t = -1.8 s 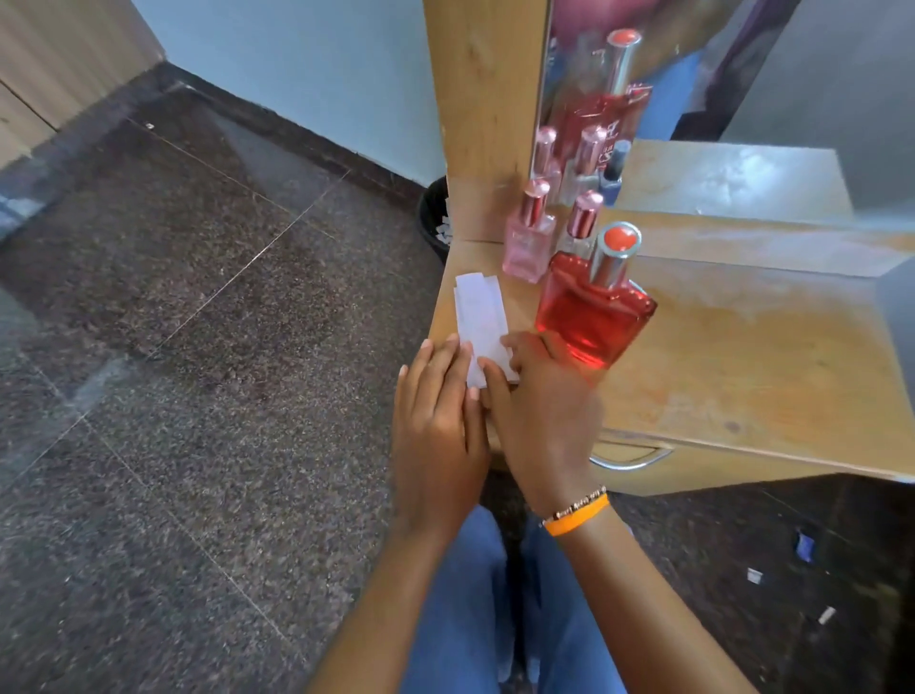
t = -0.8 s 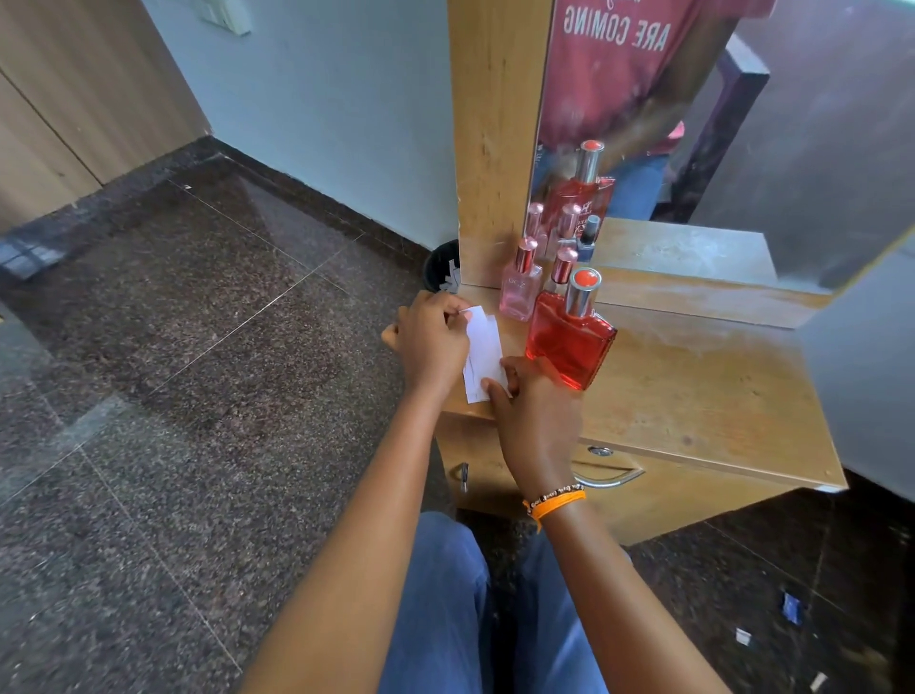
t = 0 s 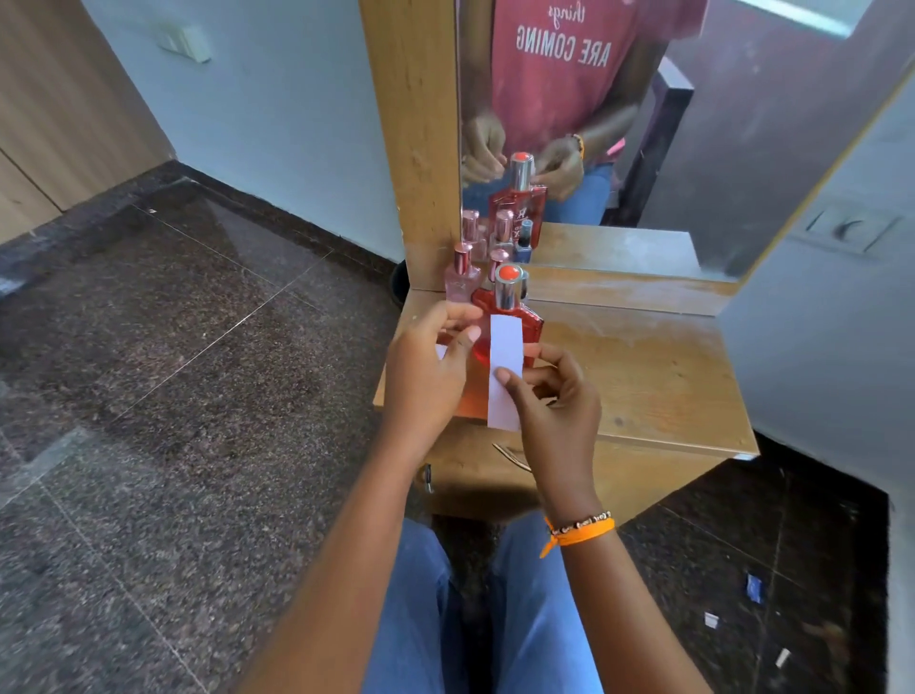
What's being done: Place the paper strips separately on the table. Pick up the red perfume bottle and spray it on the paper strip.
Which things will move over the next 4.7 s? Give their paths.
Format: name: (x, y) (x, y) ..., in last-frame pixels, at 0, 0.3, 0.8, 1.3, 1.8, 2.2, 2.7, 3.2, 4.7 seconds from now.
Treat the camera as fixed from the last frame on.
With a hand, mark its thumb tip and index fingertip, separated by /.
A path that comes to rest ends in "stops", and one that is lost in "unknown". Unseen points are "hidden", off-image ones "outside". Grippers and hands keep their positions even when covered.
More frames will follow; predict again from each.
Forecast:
white paper strip: (505, 372) (555, 386) (558, 376) stops
red perfume bottle: (510, 326) (510, 326) (510, 326) (503, 335) (527, 364) (541, 364) (559, 389) (551, 371) (625, 419)
silver cap with red top: (508, 285) (508, 285) (508, 285) (508, 285) (533, 300) (557, 314) (591, 335) (584, 304) hidden
left hand: (476, 327)/(485, 312) (516, 397)/(529, 387) (505, 374)/(479, 342) (548, 349)/(481, 298) (575, 383)/(516, 334) (592, 394)/(532, 332) (598, 435)/(561, 346) (590, 410)/(543, 329) (557, 352)/(536, 318)
right hand: (499, 367)/(515, 352) (557, 377)/(572, 365) (577, 371)/(570, 339) (563, 345)/(542, 321) (548, 229)/(565, 258) (553, 249)/(575, 267) (557, 262)/(611, 276) (568, 315)/(566, 284) (640, 398)/(656, 337)

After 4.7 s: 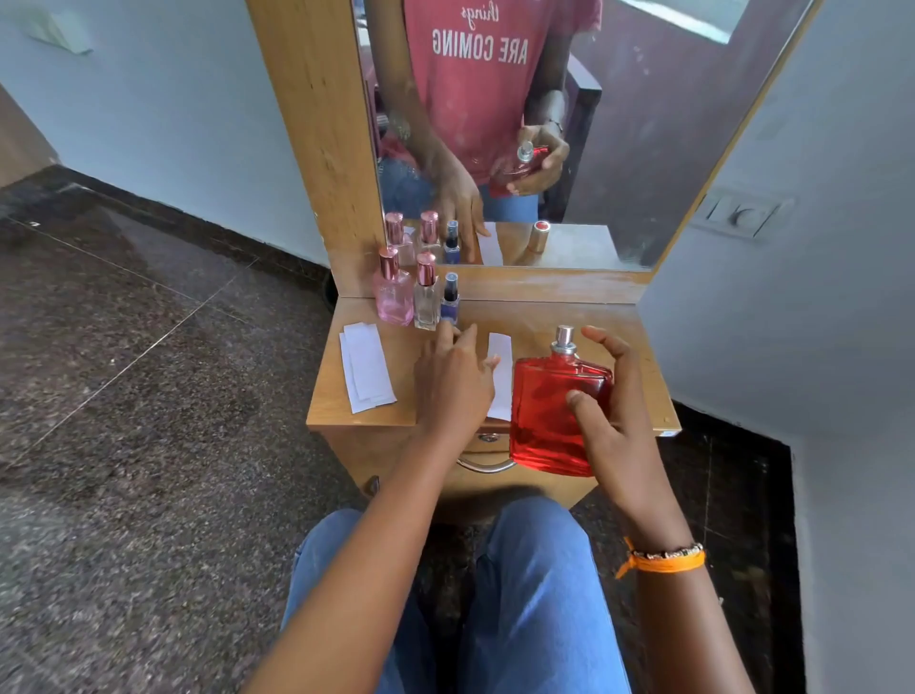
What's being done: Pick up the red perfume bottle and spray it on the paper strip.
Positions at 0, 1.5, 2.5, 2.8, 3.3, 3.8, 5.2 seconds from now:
white paper strip: (499, 376) (506, 392) (486, 390) (487, 390) (505, 383) stops
red perfume bottle: (559, 414) (574, 442) (534, 384) (532, 381) (560, 402) (562, 406) (516, 417)
silver cap with red top: hidden (569, 362) hidden hidden hidden hidden (557, 320)
left hand: (493, 352)/(470, 319) (504, 360)/(498, 344) (481, 359)/(470, 336) (480, 357)/(467, 336) (493, 351)/(490, 345) (502, 377)/(489, 352) (509, 405)/(512, 364)
right hand: (572, 391)/(581, 331) (559, 408)/(585, 343) (525, 389)/(514, 332) (524, 389)/(515, 328) (536, 404)/(555, 339) (532, 401)/(562, 334) (547, 335)/(551, 292)

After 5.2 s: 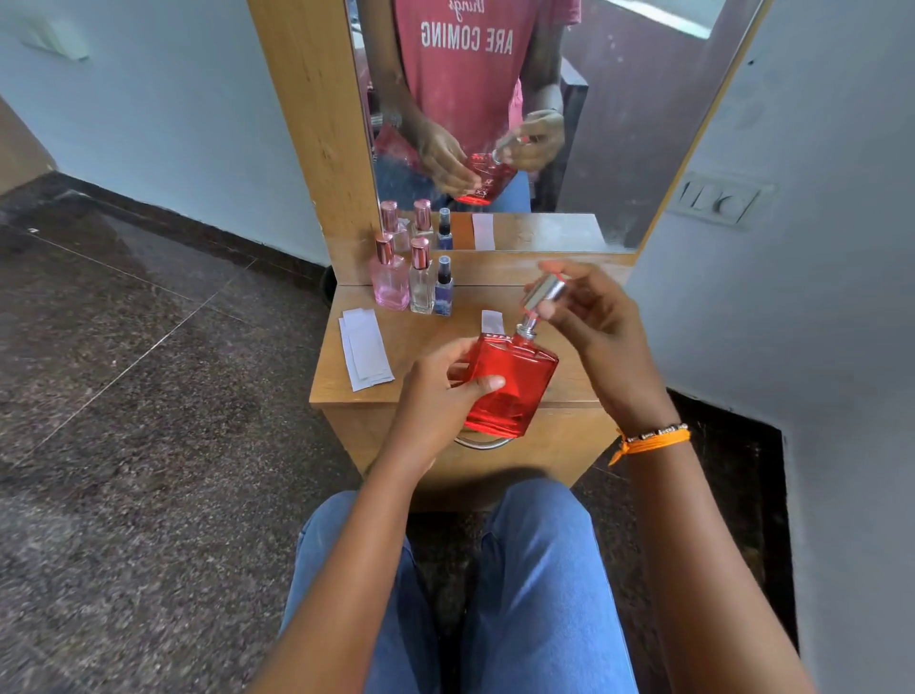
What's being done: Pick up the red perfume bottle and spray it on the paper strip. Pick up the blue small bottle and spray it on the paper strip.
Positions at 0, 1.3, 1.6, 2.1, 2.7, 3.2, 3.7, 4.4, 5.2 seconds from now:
white paper strip: hidden hidden hidden hidden (359, 338) (364, 346) (354, 334) (418, 338) (429, 353)
red perfume bottle: (508, 386) (515, 373) (526, 328) (504, 291) stops
silver cap with red top: (543, 292) (536, 301) (553, 274) (512, 240) stops
left hand: (502, 377)/(503, 337) (510, 357)/(503, 321) (498, 355)/(473, 314) (492, 381)/(493, 364) (390, 359)/(386, 337) (367, 364)/(333, 326) (368, 365)/(334, 326) (421, 346)/(403, 316) (426, 359)/(409, 327)
right hand: (535, 308)/(537, 267) (523, 343)/(542, 287) (540, 330)/(546, 299) (518, 295)/(518, 257) (470, 326)/(458, 322) (363, 337)/(352, 297) (359, 342)/(360, 280) (433, 304)/(448, 261) (462, 288)/(449, 250)

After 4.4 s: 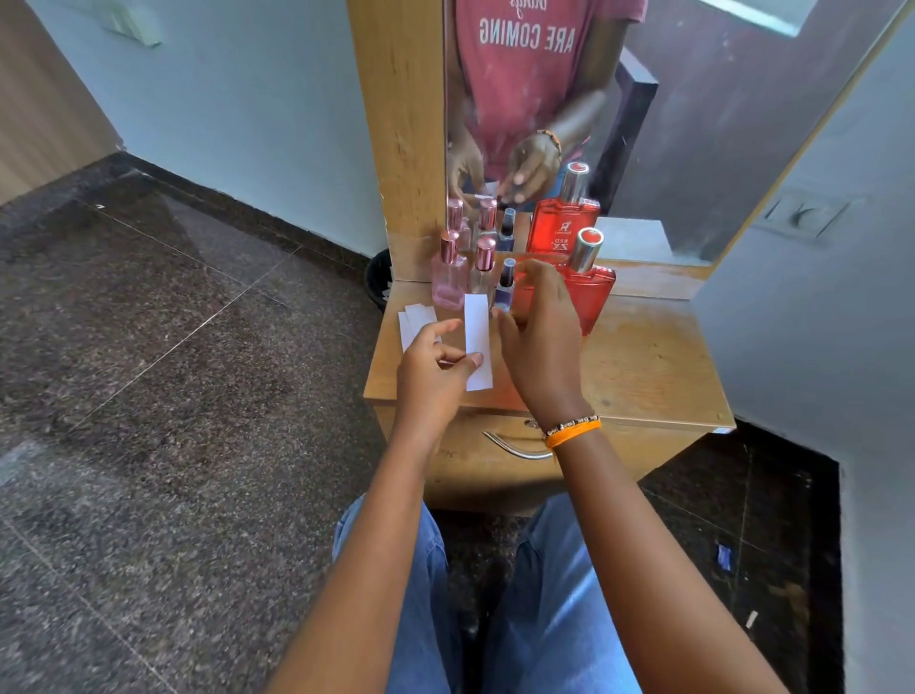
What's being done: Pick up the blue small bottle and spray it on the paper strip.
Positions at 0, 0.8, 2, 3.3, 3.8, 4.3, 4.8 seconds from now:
white paper strip: (478, 342) (487, 357) hidden (516, 355) (516, 355) (516, 355) (516, 374)
small blue spray bottle: (503, 291) (508, 287) (546, 354) (542, 384) (556, 381) (571, 378) (564, 374)
small clear plastic cap: (509, 266) hidden (573, 321) (604, 371) hidden hidden hidden
left hand: (478, 350)/(462, 317) (483, 363)/(466, 329) (542, 362)/(552, 341) (553, 362)/(587, 359) (558, 364)/(573, 343) (495, 352)/(496, 310) (494, 350)/(499, 326)
right hand: (496, 308)/(515, 265) (528, 294)/(517, 254) (556, 333)/(556, 329) (604, 372)/(595, 364) (570, 379)/(581, 336) (559, 389)/(583, 336) (559, 381)/(578, 319)

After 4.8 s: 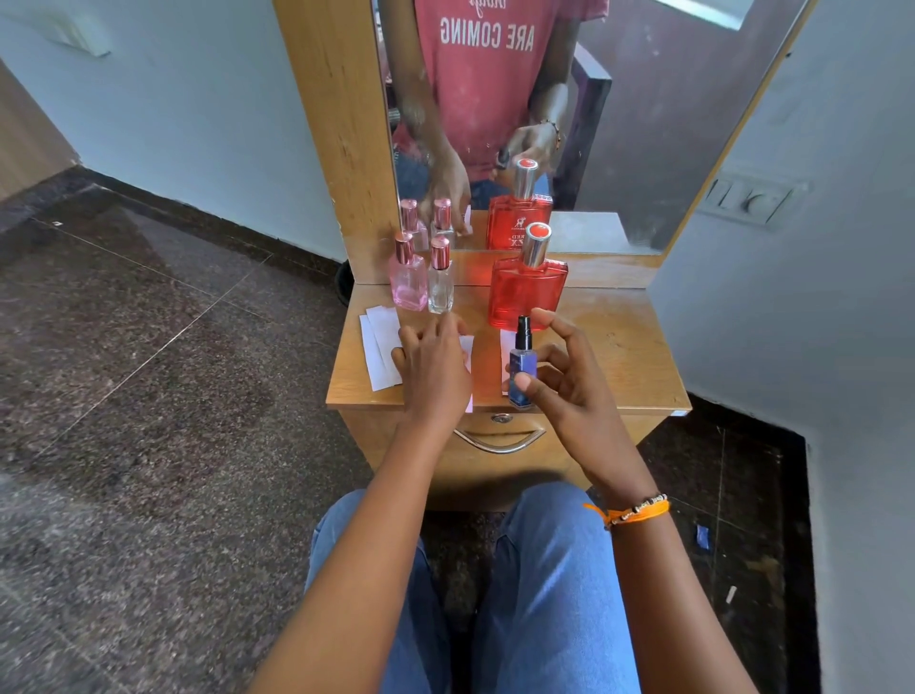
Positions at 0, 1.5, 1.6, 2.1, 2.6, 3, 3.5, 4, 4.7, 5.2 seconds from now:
white paper strip: (466, 369) (508, 405) (508, 404) (506, 404) (508, 408) (537, 396) (569, 381) (574, 354) stops
small blue spray bottle: (522, 366) (534, 368) (534, 369) (533, 373) (622, 368) (599, 366) (648, 370) (650, 376) (629, 383) (590, 401)
small clear plastic cap: hidden hidden hidden hidden (561, 371) (565, 376) (607, 365) (609, 369) (589, 380) (553, 350)
left hand: (456, 348)/(460, 323) (506, 364)/(507, 350) (506, 364)/(506, 349) (503, 363)/(503, 349) (506, 375)/(500, 358) (530, 371)/(520, 367) (563, 359)/(563, 348) (578, 369)/(569, 336) (586, 380)/(590, 363) (550, 333)/(554, 333)
right hand: (515, 374)/(531, 312) (516, 374)/(507, 328) (514, 373)/(505, 331) (518, 376)/(504, 338) (579, 361)/(628, 310) (561, 373)/(599, 312) (602, 363)/(651, 321) (603, 370)/(652, 329) (577, 380)/(625, 331) (523, 413)/(600, 339)

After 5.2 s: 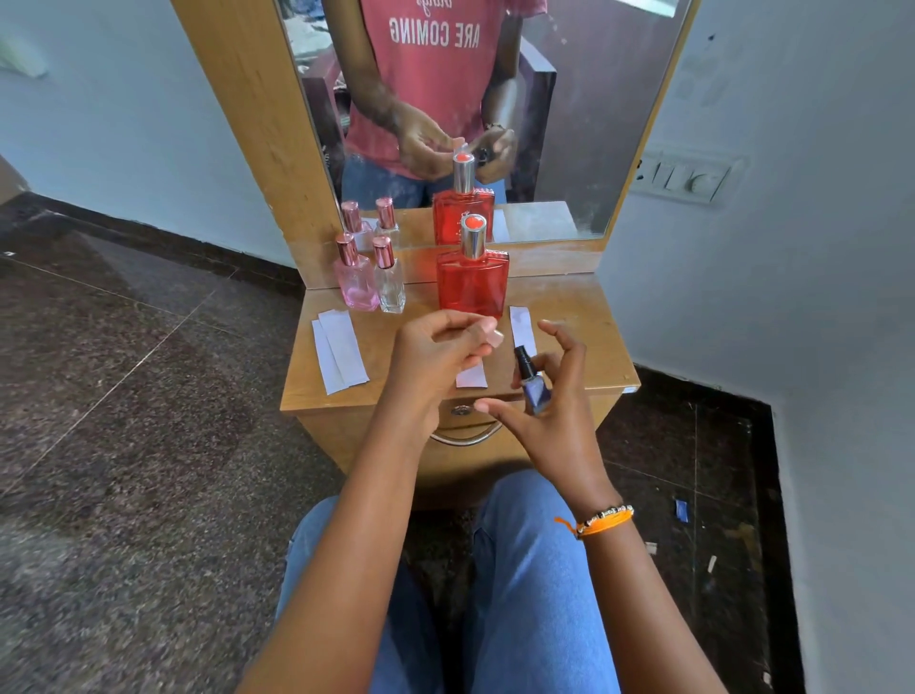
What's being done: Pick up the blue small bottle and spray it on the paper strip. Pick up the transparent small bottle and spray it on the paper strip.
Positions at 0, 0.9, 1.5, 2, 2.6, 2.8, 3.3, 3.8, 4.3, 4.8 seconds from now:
white paper strip: hidden hidden hidden hidden hidden hidden (338, 344) (328, 338) (401, 358) (407, 382)
stack of white paper strips: (339, 351) (339, 351) (339, 351) (339, 351) (339, 351) (339, 351) (334, 354) (329, 351) (328, 332) (324, 327)
small blue spray bottle: (532, 384) (535, 390) (559, 315) (524, 291) stops
small clear plastic cap: (493, 336) (525, 362) (578, 282) (529, 263) stops
left hand: (491, 321)/(495, 320) (486, 326)/(506, 328) (508, 375)/(528, 351) (506, 384)/(524, 358) (448, 368)/(468, 339) (363, 365)/(361, 338) (355, 374)/(315, 335) (356, 369)/(313, 331) (358, 365)/(369, 336) (365, 364)/(383, 351)
right hand: (471, 401)/(537, 322) (497, 378)/(519, 352) (554, 319)/(584, 278) (528, 305)/(546, 252) (527, 313)/(551, 286) (416, 341)/(407, 334) (342, 339)/(324, 300) (347, 340)/(345, 279) (420, 351)/(409, 343) (390, 305)/(390, 244)

